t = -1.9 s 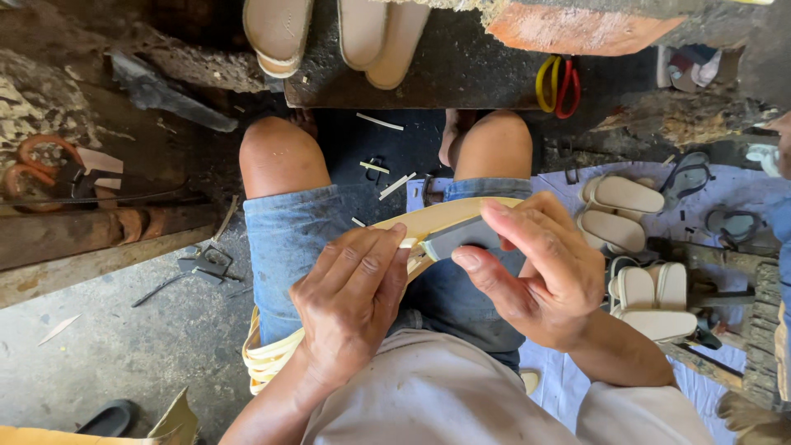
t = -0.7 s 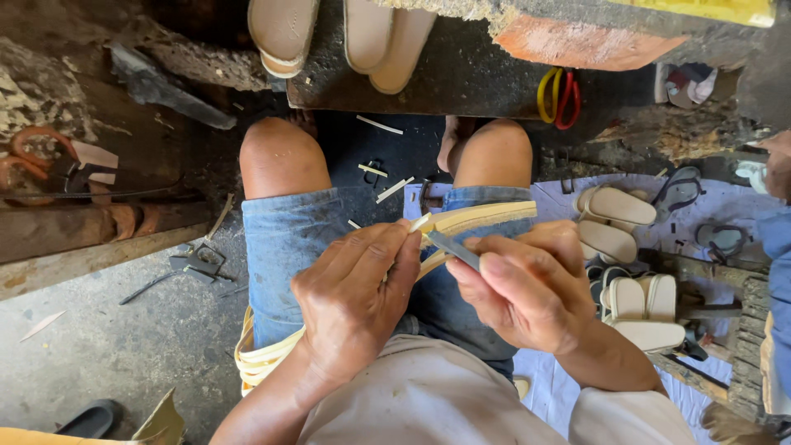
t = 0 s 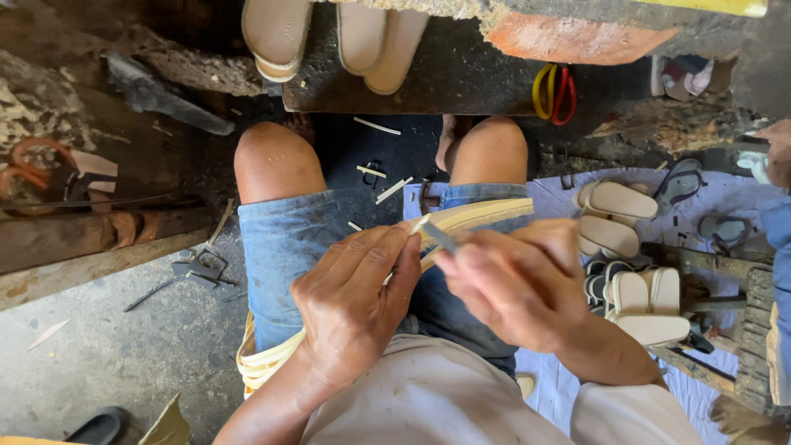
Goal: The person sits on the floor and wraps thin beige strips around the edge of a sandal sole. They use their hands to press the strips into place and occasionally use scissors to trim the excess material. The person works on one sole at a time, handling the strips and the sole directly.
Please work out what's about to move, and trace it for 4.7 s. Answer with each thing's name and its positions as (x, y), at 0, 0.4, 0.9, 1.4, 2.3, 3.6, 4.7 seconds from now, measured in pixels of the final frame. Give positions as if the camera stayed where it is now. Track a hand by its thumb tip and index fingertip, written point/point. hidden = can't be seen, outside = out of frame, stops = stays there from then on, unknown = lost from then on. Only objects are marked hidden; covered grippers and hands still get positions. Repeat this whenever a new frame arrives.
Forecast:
beige sandal sole with edge strip: (435, 225) (432, 226) (430, 231) (383, 227) (343, 233) (392, 288) (394, 281)
flat grey cutting blade: (449, 244) (497, 205) (492, 205) (510, 98) hidden hidden hidden
left hand: (415, 240)/(411, 231) (417, 240)/(412, 234) (408, 247)/(404, 240) (313, 278)/(306, 265) (288, 222)/(235, 162) (396, 289)/(368, 220) (390, 283)/(373, 225)
right hand: (447, 249)/(471, 238) (501, 221)/(540, 185) (501, 215)/(528, 177) (513, 90)/(524, 80) (389, 296)/(389, 244) (402, 261)/(389, 240) (395, 248)/(389, 240)

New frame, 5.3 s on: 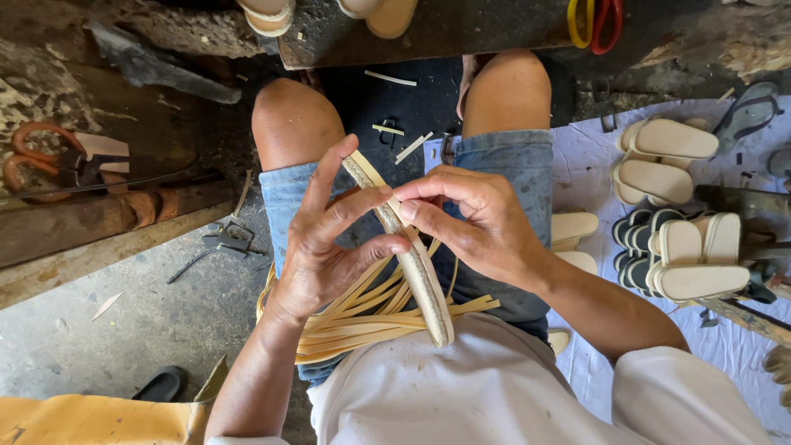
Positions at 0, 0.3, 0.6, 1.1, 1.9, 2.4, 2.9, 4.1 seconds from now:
right hand: (405, 209)/(394, 198) (405, 206)/(394, 192) (405, 205)/(396, 190) (416, 204)/(403, 199) (421, 201)/(409, 200) (419, 199)/(410, 193) (417, 203)/(406, 199) (418, 202)/(406, 192)

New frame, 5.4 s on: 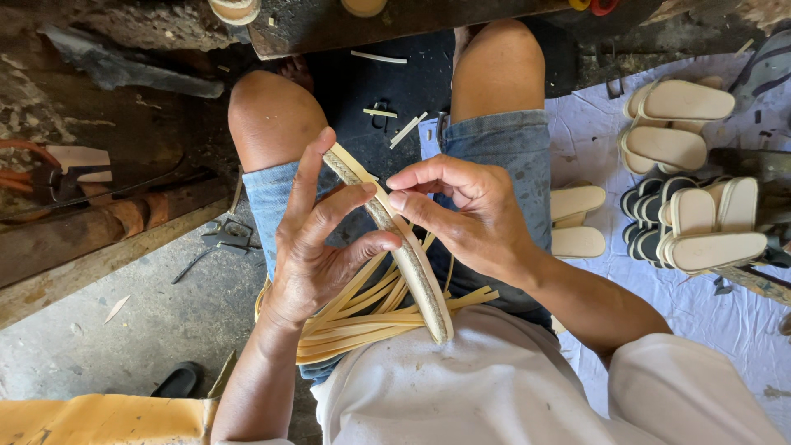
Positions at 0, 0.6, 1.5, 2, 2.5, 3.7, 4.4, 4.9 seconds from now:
beige sandal sole with edge strip: (398, 241) (399, 239) (401, 238) (402, 238) (399, 238) (390, 217) (379, 218) (376, 217)
left hand: (391, 242)/(369, 188) (392, 242)/(370, 186) (395, 239)/(374, 185) (396, 239)/(375, 186) (391, 241)/(357, 179) (346, 248)/(334, 227) (342, 248)/(328, 225) (323, 252)/(336, 233)
right hand: (394, 202)/(392, 187) (395, 201)/(393, 186) (397, 197)/(395, 186) (396, 199)/(393, 190) (408, 212)/(401, 173) (396, 221)/(381, 220) (370, 228)/(360, 224) (356, 225)/(343, 225)

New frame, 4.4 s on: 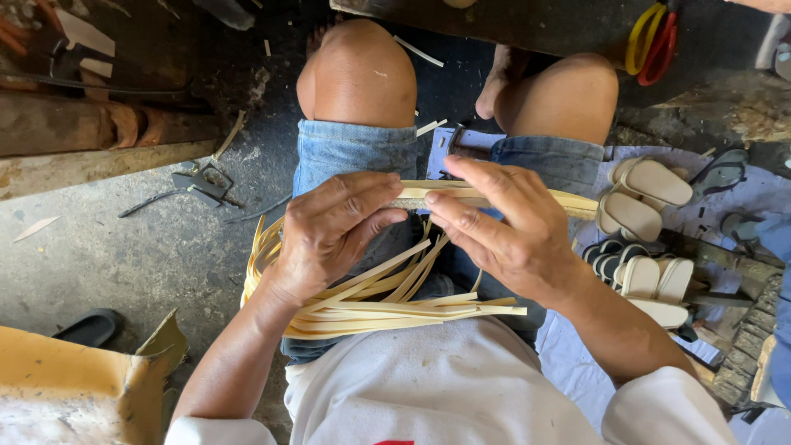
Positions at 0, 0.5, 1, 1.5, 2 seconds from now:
left hand: (403, 218)/(401, 190) (384, 217)/(402, 201) (390, 215)/(399, 204) (399, 212)/(400, 187) (387, 219)/(404, 201)
right hand: (438, 206)/(432, 198) (430, 198)/(418, 194) (429, 197)/(410, 188) (427, 200)/(413, 193) (426, 203)/(415, 198)

